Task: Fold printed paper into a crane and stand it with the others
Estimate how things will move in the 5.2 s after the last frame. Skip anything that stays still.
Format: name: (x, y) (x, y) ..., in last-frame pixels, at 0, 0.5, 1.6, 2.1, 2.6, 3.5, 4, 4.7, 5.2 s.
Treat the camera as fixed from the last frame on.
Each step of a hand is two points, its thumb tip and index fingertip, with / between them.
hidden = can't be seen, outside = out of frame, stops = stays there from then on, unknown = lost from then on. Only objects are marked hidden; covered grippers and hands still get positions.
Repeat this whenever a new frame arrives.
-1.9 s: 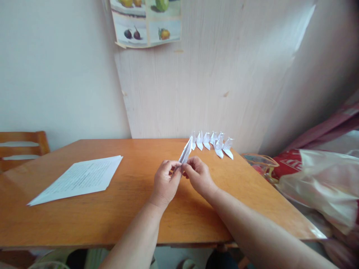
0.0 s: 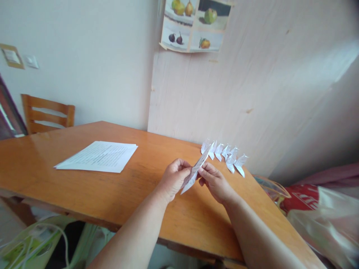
left hand: (196, 168)/(190, 169) (192, 173)/(193, 174) (199, 180)/(195, 173) (197, 170)/(193, 171) stops

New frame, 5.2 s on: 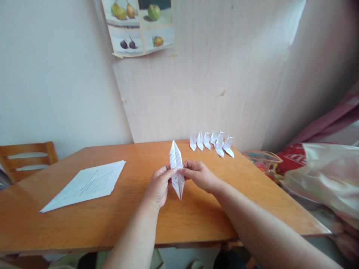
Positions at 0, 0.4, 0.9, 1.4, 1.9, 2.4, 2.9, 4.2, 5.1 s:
folded printed paper crane in progress: (177, 170) (178, 171) (178, 171) (179, 171) (176, 168) (179, 170) (181, 171) (183, 176) (166, 169)
left hand: (177, 169)/(179, 169) (179, 169)/(180, 168) (180, 169)/(181, 168) (180, 170)/(181, 168) (179, 169)/(179, 167) (182, 169)/(182, 169) (184, 171)/(182, 172) (188, 177)/(183, 171) (168, 168)/(168, 166)
right hand: (179, 170)/(182, 173) (179, 171)/(183, 173) (180, 171)/(184, 173) (180, 171)/(184, 173) (179, 168)/(183, 169) (181, 166)/(184, 170) (183, 162)/(187, 169) (185, 163)/(185, 167) (172, 176)/(179, 183)

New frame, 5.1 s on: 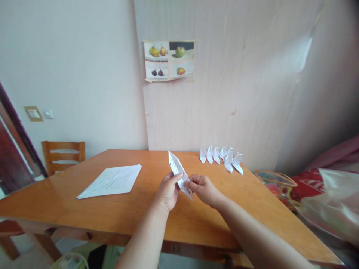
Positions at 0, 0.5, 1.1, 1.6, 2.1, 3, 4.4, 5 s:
folded printed paper crane in progress: (180, 176) (168, 196) (148, 228) (141, 236) (141, 236) (126, 225) (142, 243) (151, 260)
left hand: (183, 174)/(182, 173) (172, 191)/(172, 189) (156, 220)/(155, 212) (150, 227)/(149, 219) (149, 223)/(148, 211) (131, 218)/(132, 208) (147, 240)/(150, 226) (150, 245)/(157, 238)
right hand: (185, 182)/(190, 189) (173, 198)/(178, 211) (149, 253)/(160, 259) outside outside outside (157, 268)/outside outside

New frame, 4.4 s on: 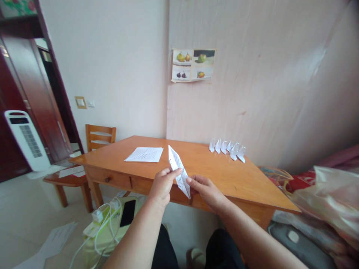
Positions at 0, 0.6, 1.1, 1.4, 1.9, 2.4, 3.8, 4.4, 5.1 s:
folded printed paper crane in progress: (179, 172) (185, 178) (183, 184) (182, 182) (179, 184) (178, 192) (188, 188) (190, 196) (190, 200)
left hand: (184, 169)/(182, 168) (185, 170)/(187, 173) (171, 162)/(172, 162) (187, 176)/(189, 176) (180, 169)/(183, 170) (164, 158)/(170, 161) (191, 184)/(194, 182) (194, 190)/(192, 195) (195, 193)/(193, 198)
right hand: (189, 179)/(187, 187) (185, 183)/(187, 189) (184, 190)/(187, 197) (184, 189)/(187, 197) (183, 193)/(190, 202) (182, 200)/(187, 209) (192, 182)/(191, 184) (193, 177)/(196, 181) (196, 175)/(198, 182)

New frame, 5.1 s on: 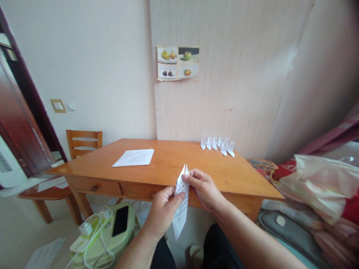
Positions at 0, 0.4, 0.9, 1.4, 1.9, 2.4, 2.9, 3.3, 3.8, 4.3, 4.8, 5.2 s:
left hand: (186, 194)/(185, 199) (185, 196)/(188, 195) (186, 198)/(190, 195) (184, 192)/(187, 192) (179, 190)/(177, 191) (177, 185)/(172, 187) (177, 184)/(172, 189) (177, 185)/(172, 185) (178, 185)/(177, 187) (178, 186)/(175, 187) (175, 183)/(174, 185) (170, 181)/(168, 184)
right hand: (185, 176)/(188, 182) (184, 174)/(188, 180) (184, 172)/(189, 181) (180, 189)/(182, 194) (182, 188)/(184, 194) (180, 191)/(184, 196) (179, 192)/(183, 195) (180, 189)/(183, 195) (179, 191)/(183, 197) (179, 192)/(183, 199) (178, 195)/(182, 200) (176, 198)/(181, 203)

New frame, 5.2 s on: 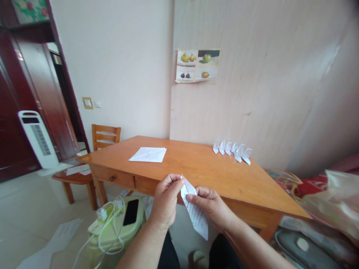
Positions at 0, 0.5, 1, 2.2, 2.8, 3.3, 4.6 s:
folded printed paper crane in progress: (194, 207) (195, 207) (196, 208) (193, 203) (192, 206) (194, 206) (183, 202)
left hand: (184, 180)/(182, 183) (188, 184)/(188, 186) (190, 183)/(191, 187) (183, 182)/(184, 185) (181, 181)/(183, 184) (188, 185)/(188, 190) (183, 188)/(184, 186)
right hand: (189, 197)/(193, 203) (190, 196)/(194, 202) (191, 197)/(195, 204) (188, 199)/(193, 207) (188, 200)/(193, 208) (189, 197)/(193, 205) (183, 203)/(181, 209)

